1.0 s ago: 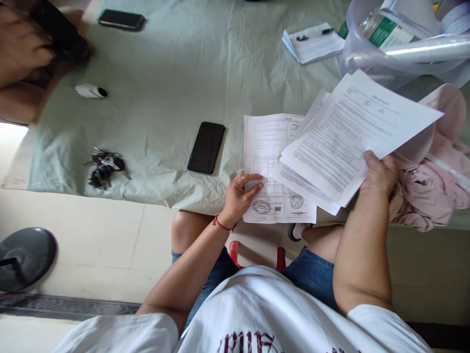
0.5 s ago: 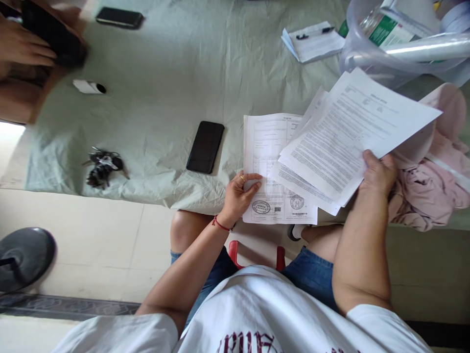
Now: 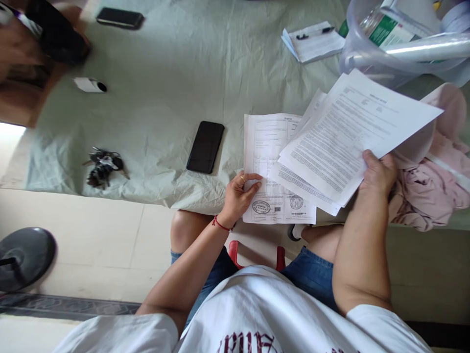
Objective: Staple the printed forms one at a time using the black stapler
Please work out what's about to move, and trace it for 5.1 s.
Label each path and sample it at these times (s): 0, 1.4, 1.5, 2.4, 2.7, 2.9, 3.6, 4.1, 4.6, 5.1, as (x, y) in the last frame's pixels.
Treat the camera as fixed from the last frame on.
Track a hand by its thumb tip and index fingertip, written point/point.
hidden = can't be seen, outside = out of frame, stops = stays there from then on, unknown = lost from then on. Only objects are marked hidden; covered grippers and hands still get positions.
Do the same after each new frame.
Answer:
stack of printed forms: (352, 137) (312, 157) (310, 157) (323, 156) (340, 148) (343, 147) (359, 137) (358, 136) (352, 137) (346, 139)
single printed text sheet: hidden (293, 167) (292, 167) (283, 175) stops
left hand: (258, 183)/(261, 180) (253, 175)/(257, 178) (252, 174)/(257, 179) (256, 180)/(259, 179) stops
right hand: (360, 153)/(370, 143) (329, 153)/(342, 147) (328, 154)/(340, 147) (340, 155)/(344, 146) (361, 156)/(368, 150) (363, 155)/(370, 148) (373, 157)/(378, 149) (372, 155)/(377, 148) (369, 154)/(372, 148) (364, 153)/(368, 143)

